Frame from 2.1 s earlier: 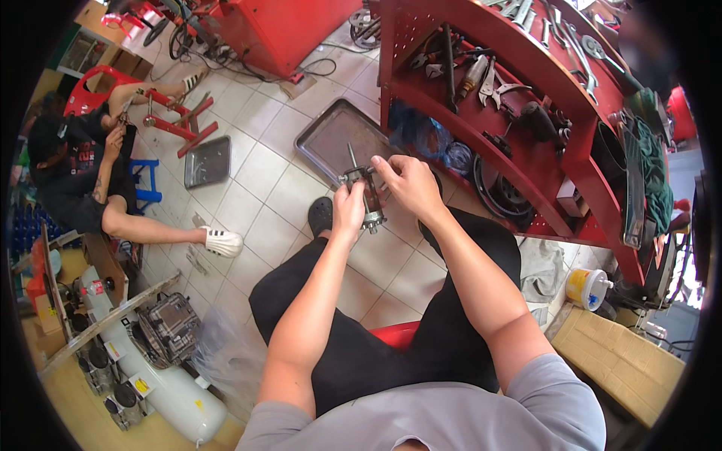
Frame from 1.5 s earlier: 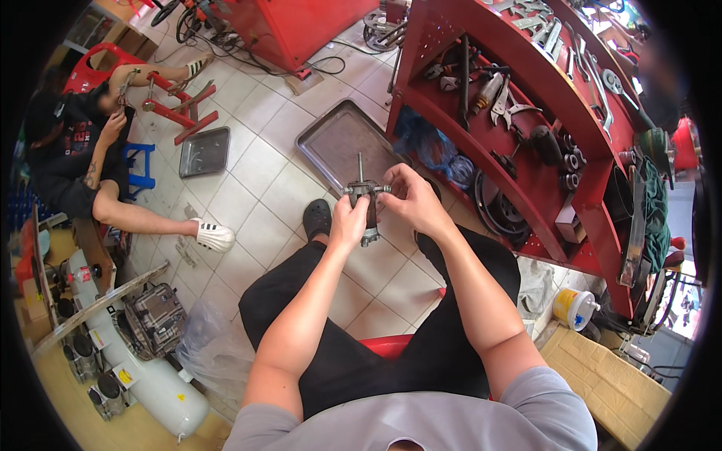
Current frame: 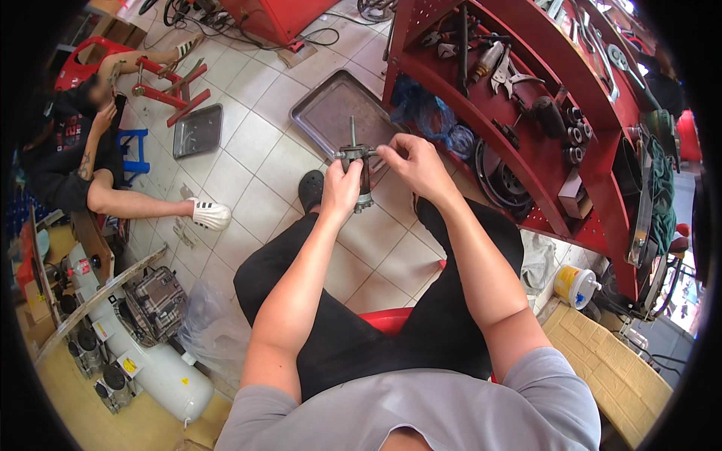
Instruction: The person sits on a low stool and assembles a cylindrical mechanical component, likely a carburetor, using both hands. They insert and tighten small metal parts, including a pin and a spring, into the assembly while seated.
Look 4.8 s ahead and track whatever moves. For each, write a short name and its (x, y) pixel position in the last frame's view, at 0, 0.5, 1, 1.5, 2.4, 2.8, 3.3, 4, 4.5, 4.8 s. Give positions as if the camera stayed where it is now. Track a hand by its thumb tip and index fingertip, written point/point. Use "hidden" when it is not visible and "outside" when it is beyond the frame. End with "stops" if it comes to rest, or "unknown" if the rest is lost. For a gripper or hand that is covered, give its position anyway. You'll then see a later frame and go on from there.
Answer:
right hand: (381, 157)/(391, 151) (380, 153)/(384, 142) (385, 157)/(388, 136) (386, 154)/(390, 131) (390, 153)/(391, 135) (385, 160)/(393, 134) (382, 159)/(390, 126) stops

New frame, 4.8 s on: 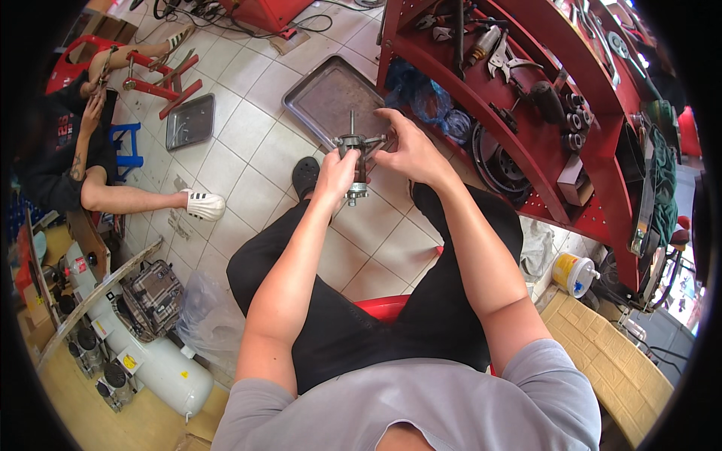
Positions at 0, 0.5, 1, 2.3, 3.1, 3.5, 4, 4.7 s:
right hand: (375, 142)/(382, 112) (381, 133)/(386, 116) (378, 142)/(380, 125) (381, 139)/(379, 123) (376, 140)/(376, 126) (376, 138)/(379, 127) (380, 143)/(376, 130) (377, 132)/(382, 123)

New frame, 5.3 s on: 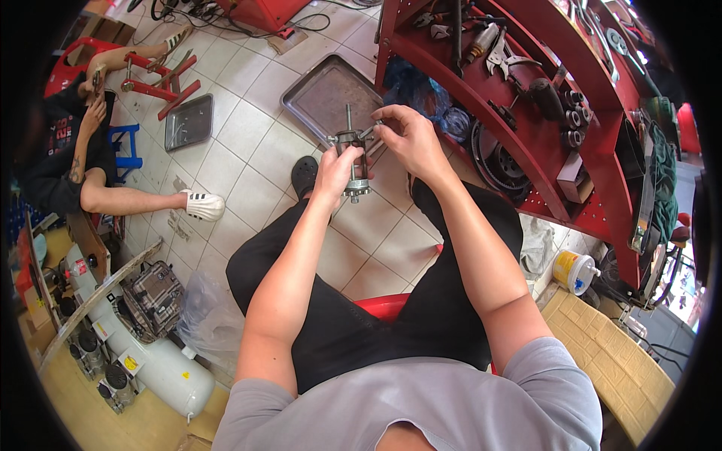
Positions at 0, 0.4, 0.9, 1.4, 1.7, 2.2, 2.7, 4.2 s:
cylindrical metal puller assembly: (354, 161) (352, 161) (352, 162) (353, 162) (353, 161) (352, 161) (354, 162) (336, 156)
left hand: (358, 147)/(363, 148) (355, 147)/(362, 149) (356, 148)/(362, 149) (357, 147)/(362, 149) (356, 147)/(361, 149) (356, 146)/(362, 150) (357, 147)/(363, 151) (332, 139)/(341, 142)
right hand: (379, 130)/(377, 117) (373, 138)/(373, 128) (370, 133)/(384, 130) (371, 131)/(388, 132) (374, 136)/(379, 124) (376, 137)/(377, 124) (372, 138)/(375, 126) (382, 120)/(392, 112)

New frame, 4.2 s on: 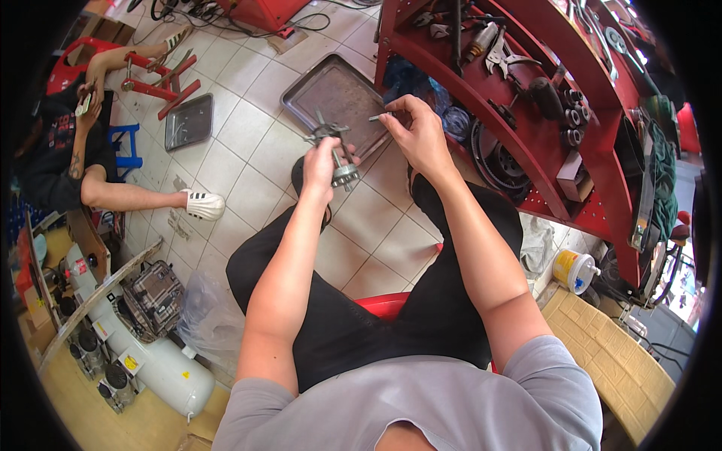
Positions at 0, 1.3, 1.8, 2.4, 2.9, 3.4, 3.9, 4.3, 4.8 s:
cylindrical metal puller assembly: (336, 154) (271, 142) (278, 139) (368, 155) (359, 154) (353, 155) stops
small steel bolt: hidden (263, 120) (269, 114) hidden hidden (370, 126) stops
left hand: (332, 137)/(341, 140) (258, 132)/(272, 129) (265, 126)/(278, 122) (357, 136)/(384, 135) (341, 133)/(369, 135) (342, 134)/(362, 137) stops
right hand: (382, 118)/(392, 110) (365, 156)/(364, 156) (370, 151)/(369, 152) (388, 102)/(386, 140) (375, 111)/(379, 133) (374, 120)/(381, 136) (373, 119)/(376, 131) stops

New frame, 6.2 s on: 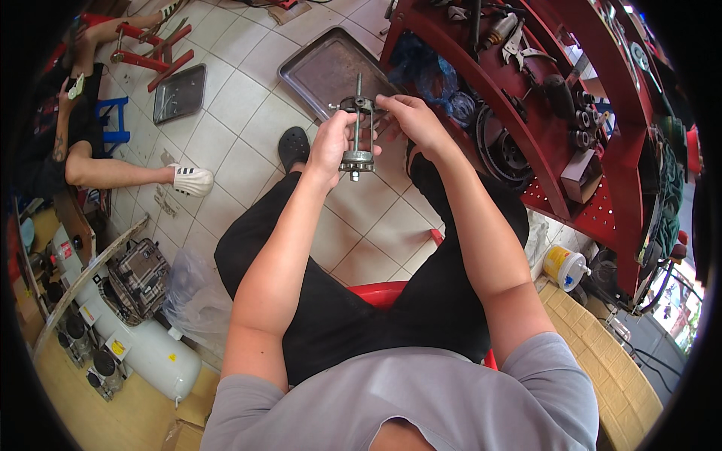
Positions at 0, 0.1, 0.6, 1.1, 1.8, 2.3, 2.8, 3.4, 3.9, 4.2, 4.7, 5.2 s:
right hand: (378, 104)/(379, 114) (379, 107)/(381, 117) (385, 95)/(384, 109) (381, 100)/(384, 103) (380, 99)/(384, 94) (385, 110)/(378, 94) (381, 108)/(380, 103) (382, 99)/(383, 98) (382, 104)/(381, 101) (382, 104)/(382, 100) (383, 99)/(382, 95) (384, 95)/(384, 90)

